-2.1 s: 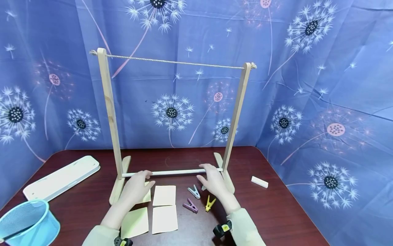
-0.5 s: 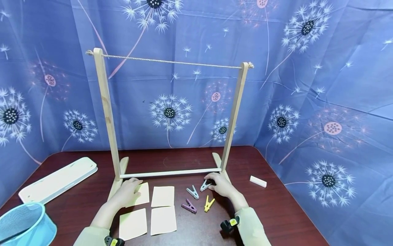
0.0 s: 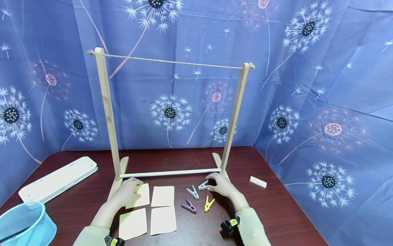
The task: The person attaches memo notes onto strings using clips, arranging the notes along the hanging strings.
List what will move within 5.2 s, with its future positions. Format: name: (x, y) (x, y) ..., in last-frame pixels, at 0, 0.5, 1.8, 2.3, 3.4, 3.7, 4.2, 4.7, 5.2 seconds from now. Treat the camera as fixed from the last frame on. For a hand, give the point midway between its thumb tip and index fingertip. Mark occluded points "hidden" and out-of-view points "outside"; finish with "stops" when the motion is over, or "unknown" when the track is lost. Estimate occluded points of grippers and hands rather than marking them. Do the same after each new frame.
yellow memo note: (139, 195) (138, 198) (140, 190) (148, 183) (179, 163) (188, 146) (209, 110) (220, 92) (221, 86)
pale blue clothespin: (204, 185) (204, 186) (206, 175) (205, 173) (213, 144) (215, 125) (225, 88) (235, 52) (233, 55)
left hand: (144, 190) (143, 189) (142, 180) (148, 174) (175, 157) (184, 141) (201, 107) (212, 87) (214, 82)
right hand: (209, 183) (209, 183) (210, 172) (210, 169) (216, 140) (217, 122) (227, 84) (236, 47) (236, 47)

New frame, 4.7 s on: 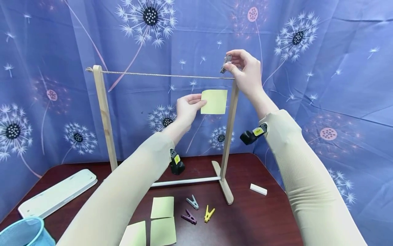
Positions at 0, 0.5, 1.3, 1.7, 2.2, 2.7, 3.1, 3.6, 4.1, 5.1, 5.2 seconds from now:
yellow memo note: (214, 102) (215, 97) (218, 94) stops
pale blue clothespin: (226, 64) (225, 67) (223, 76) stops
left hand: (207, 97) (209, 92) (211, 89) (211, 89) (210, 88) (209, 91) (208, 97) (200, 114) (181, 140) (168, 185) (168, 188)
right hand: (227, 59) (227, 59) (224, 68) (222, 68) (220, 68) (221, 66) (222, 63) (230, 69) (228, 99) (195, 164) (192, 169)

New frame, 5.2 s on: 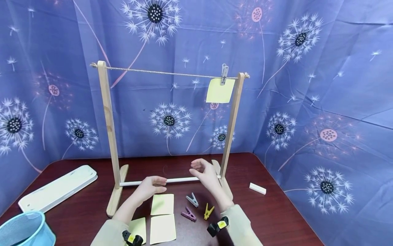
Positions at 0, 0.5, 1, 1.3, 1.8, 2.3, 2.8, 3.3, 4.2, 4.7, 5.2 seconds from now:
pale blue clothespin: (193, 200) (193, 200) (193, 200) (193, 201) (192, 200) (191, 199) (189, 197) (189, 197) (188, 195) (189, 192) (191, 185)
left hand: (168, 186) (169, 193) (167, 194) (168, 195) (168, 198) (168, 200) (168, 202) (165, 200) (164, 200) (164, 199) (164, 196)
right hand: (193, 167) (192, 179) (193, 190) (193, 195) (192, 198) (191, 199) (191, 199) (190, 200) (187, 201) (188, 195) (190, 188)

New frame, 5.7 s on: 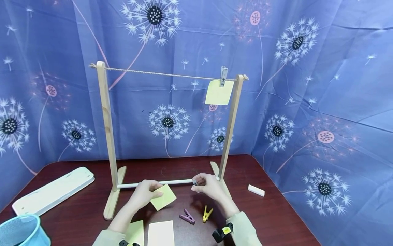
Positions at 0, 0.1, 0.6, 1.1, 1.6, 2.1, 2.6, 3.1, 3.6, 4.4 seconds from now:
yellow memo note: (163, 197) (165, 196) (167, 193) (166, 179) (171, 161) (176, 138) (181, 115) (186, 96) (191, 93) (192, 93)
pale blue clothespin: (195, 182) (195, 180) (197, 170) (202, 159) (201, 131) (200, 110) (207, 76) (205, 63) (204, 64) (201, 70)
left hand: (165, 192) (166, 191) (168, 188) (165, 175) (169, 157) (174, 134) (178, 109) (181, 92) (185, 89) (187, 89)
right hand: (194, 184) (194, 183) (197, 172) (203, 157) (203, 129) (202, 109) (209, 72) (207, 56) (205, 57) (202, 61)

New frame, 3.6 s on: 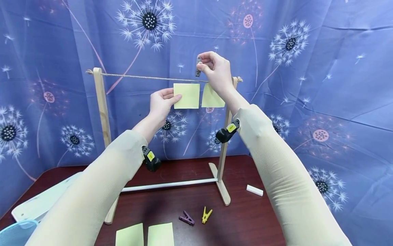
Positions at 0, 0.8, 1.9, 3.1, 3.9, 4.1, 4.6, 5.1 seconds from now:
pale blue clothespin: (198, 67) (196, 73) (194, 78) (192, 82) (192, 81) stops
left hand: (181, 92) (183, 92) (185, 93) (184, 93) (184, 95) (184, 97) (182, 107) (180, 131)
right hand: (200, 61) (197, 65) (196, 67) (193, 73) (194, 70) (194, 70) (199, 74) (199, 103)

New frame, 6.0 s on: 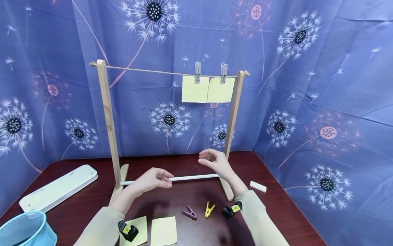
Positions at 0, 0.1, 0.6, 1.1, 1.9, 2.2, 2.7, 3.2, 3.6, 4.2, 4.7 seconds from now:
yellow clothespin: (209, 210) (209, 210) (209, 210) (209, 210) (209, 210) (209, 210) (202, 203) (201, 202) (201, 202) (201, 201) (200, 192)
left hand: (175, 182) (174, 187) (171, 209) (172, 221) (172, 225) (171, 225) (170, 224) (171, 224) (170, 224) (171, 219) (170, 216)
right hand: (201, 157) (202, 162) (202, 181) (205, 192) (211, 207) (211, 207) (207, 202) (207, 201) (208, 201) (208, 200) (206, 191)

